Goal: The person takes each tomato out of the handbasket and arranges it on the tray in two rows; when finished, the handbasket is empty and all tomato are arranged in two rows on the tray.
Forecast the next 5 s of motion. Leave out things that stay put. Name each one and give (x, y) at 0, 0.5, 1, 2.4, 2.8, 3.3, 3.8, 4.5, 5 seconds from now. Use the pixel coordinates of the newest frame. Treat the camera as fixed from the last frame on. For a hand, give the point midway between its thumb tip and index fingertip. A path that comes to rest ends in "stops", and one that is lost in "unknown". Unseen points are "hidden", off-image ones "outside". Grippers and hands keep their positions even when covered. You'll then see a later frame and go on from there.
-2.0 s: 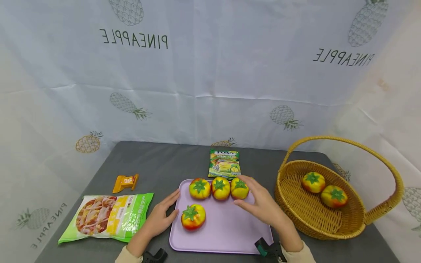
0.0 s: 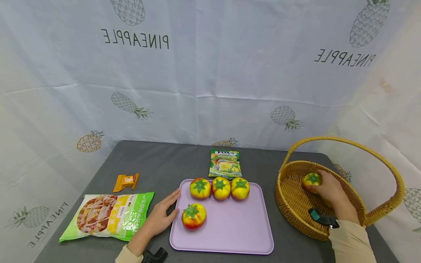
yellow-red tomato: (312, 182) (311, 178) (308, 172) (248, 197) (230, 207) (220, 216) stops
right hand: (317, 179) (314, 176) (311, 170) (247, 198) (230, 208) (219, 216) (217, 215) (217, 216) (222, 212)

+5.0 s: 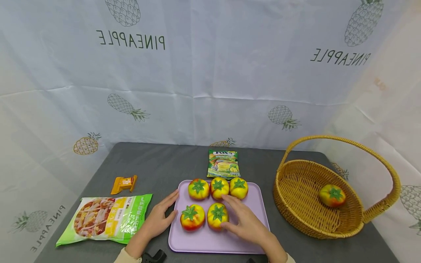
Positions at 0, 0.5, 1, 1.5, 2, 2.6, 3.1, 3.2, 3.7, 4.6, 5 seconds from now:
yellow-red tomato: (332, 196) (332, 196) (332, 196) (331, 194) (331, 194) (330, 194) (327, 196) (327, 196) (323, 192) (307, 186) (287, 184)
right hand: (221, 213) (254, 193) (304, 184) (327, 184) (334, 186) (334, 191) (333, 194) (332, 194) (327, 190) (312, 185) (290, 185)

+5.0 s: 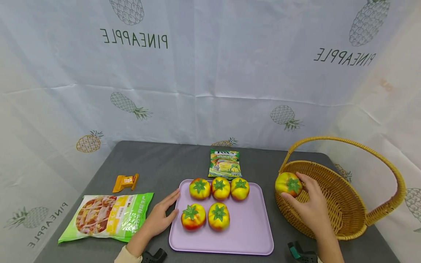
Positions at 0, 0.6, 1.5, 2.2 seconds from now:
yellow-red tomato: (289, 185) (257, 194) (242, 212) (241, 213)
right hand: (292, 186) (258, 195) (240, 212) (239, 212)

